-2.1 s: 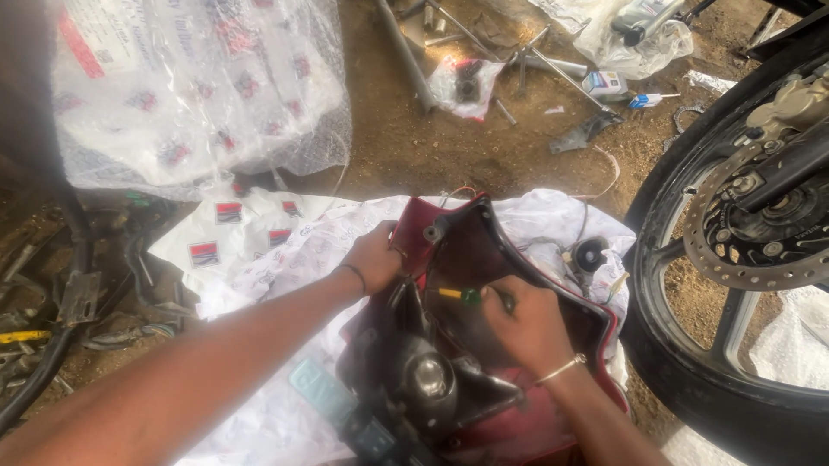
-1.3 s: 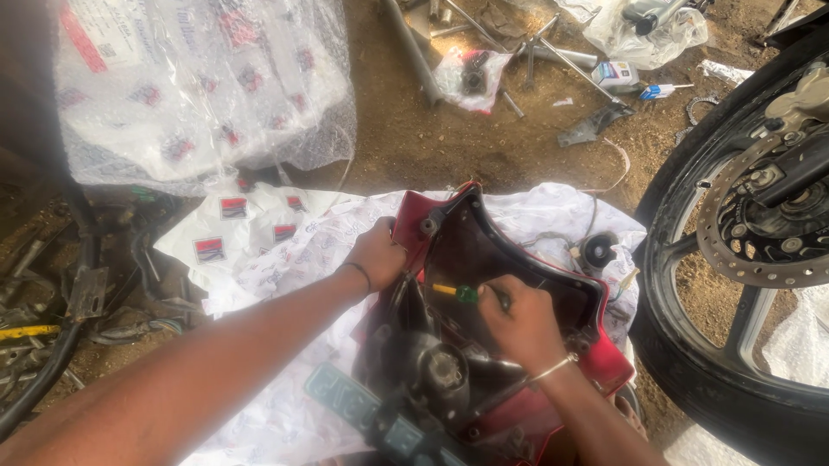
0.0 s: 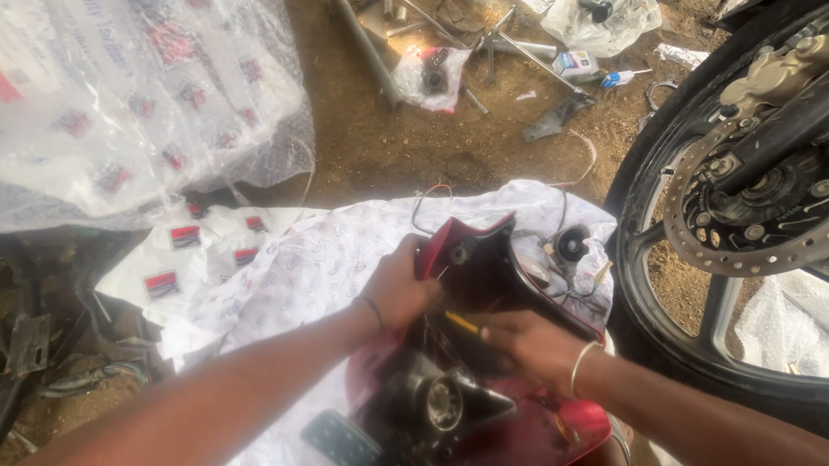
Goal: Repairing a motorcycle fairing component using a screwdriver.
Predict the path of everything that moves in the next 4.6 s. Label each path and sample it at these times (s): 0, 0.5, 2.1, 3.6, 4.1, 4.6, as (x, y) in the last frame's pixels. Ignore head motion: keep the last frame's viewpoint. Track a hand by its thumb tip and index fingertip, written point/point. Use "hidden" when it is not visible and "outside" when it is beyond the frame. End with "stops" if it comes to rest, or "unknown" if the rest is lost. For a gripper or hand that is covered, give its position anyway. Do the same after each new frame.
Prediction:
red and black motorcycle headlight fairing: (469, 362) (475, 368) (485, 384) hidden hidden (427, 333)
green and yellow screwdriver: (482, 333) (480, 337) (482, 341) (394, 330) (374, 339) (394, 332)
left hand: (432, 282)/(428, 249) (443, 286)/(434, 257) (444, 297)/(431, 266) unknown
right hand: (485, 332)/(468, 318) (488, 369)/(479, 323) (489, 350)/(487, 333) (446, 316)/(430, 329) (408, 327)/(401, 352) (404, 316)/(411, 321)

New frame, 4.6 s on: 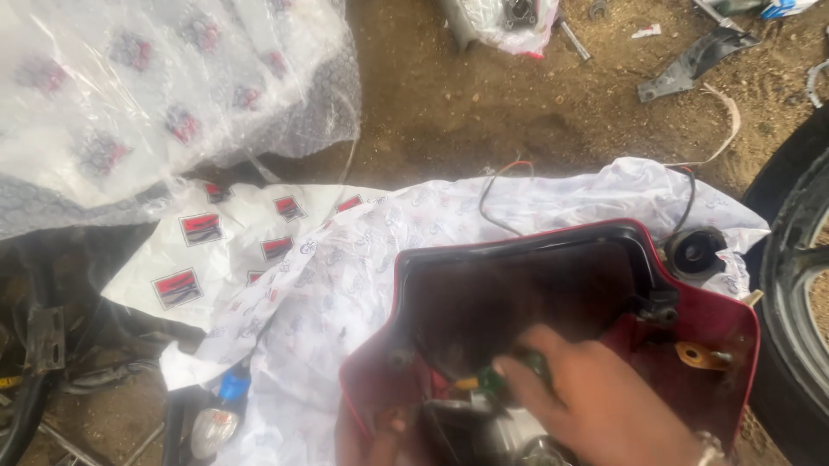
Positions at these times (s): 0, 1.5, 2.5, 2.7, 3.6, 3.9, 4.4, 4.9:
red and black motorcycle headlight fairing: (534, 383) (561, 423) outside (624, 463) (544, 396) (543, 413) (557, 373) (564, 392)
green and yellow screwdriver: (490, 382) (534, 407) (536, 408) (522, 404) (519, 409) (496, 412) (522, 375) (534, 368)
left hand: (386, 452)/(381, 391) (421, 395)/(420, 349) (451, 367)/(465, 332) (447, 369)/(468, 328) (467, 382)/(468, 366) (483, 410)/(491, 394) (501, 341)/(511, 316) (483, 366)/(474, 342)
right hand: (507, 366)/(512, 365) (560, 391)/(576, 389) (534, 415)/(546, 375) (546, 432)/(540, 402) (524, 437)/(517, 383) (507, 391)/(518, 377) (524, 375)/(544, 358) (549, 362)/(561, 340)

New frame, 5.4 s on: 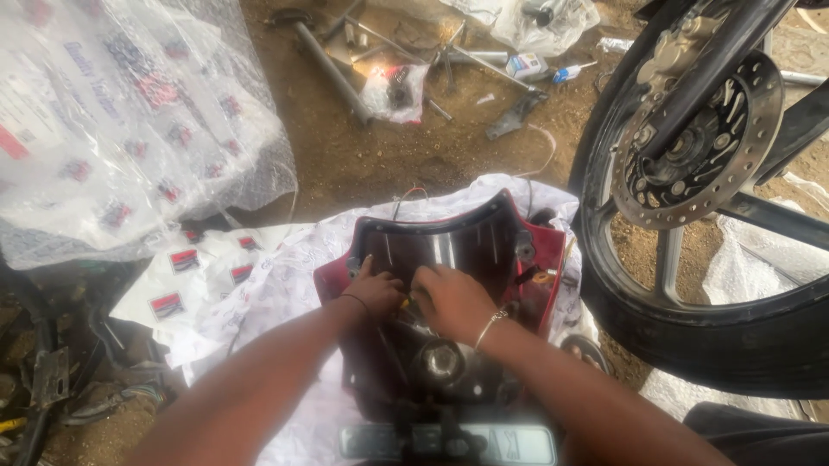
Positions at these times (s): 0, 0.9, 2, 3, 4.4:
red and black motorcycle headlight fairing: (440, 330) (446, 327) (447, 331) (469, 324) (464, 324)
green and yellow screwdriver: (411, 300) (417, 298) (422, 293) (456, 280) (461, 278)
left hand: (393, 313)/(402, 305) (398, 310)/(404, 306) (395, 306)/(408, 304) (284, 336)/(303, 323) (377, 270)/(363, 246)
right hand: (420, 294)/(424, 287) (424, 293)/(434, 278) (427, 288)/(436, 277) (470, 270)/(477, 267) (467, 259)/(473, 256)

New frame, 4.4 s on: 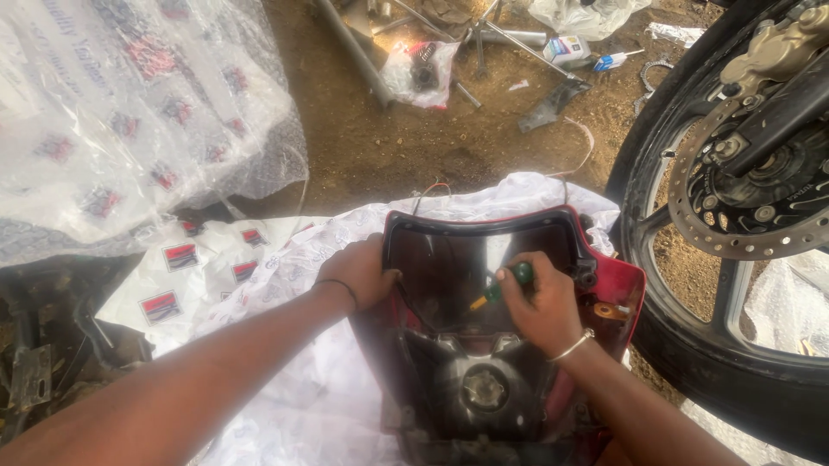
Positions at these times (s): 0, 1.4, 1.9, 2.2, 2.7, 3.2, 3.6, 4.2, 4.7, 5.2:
red and black motorcycle headlight fairing: (492, 343) (475, 334) (472, 332) (467, 331) (470, 332) (470, 329) (468, 328) (465, 325) (472, 321) (472, 322)
green and yellow screwdriver: (494, 293) (398, 313) (397, 312) (396, 314) (391, 307) (403, 307) (392, 312) (398, 312) (398, 308) (387, 295)
left hand: (396, 274)/(379, 244) (370, 259)/(367, 246) (362, 261)/(365, 249) (360, 261)/(363, 251) (360, 252)/(370, 241) (364, 259)/(370, 249) (360, 267)/(356, 261) (360, 263)/(353, 256) (363, 265)/(356, 258) (357, 268)/(347, 263)
right hand: (502, 271)/(509, 268) (399, 318)/(390, 325) (397, 317)/(391, 337) (406, 312)/(390, 330) (390, 315)/(392, 290) (423, 311)/(405, 298) (400, 311)/(380, 297) (415, 318)/(400, 302) (403, 311)/(392, 300) (392, 328)/(391, 292)

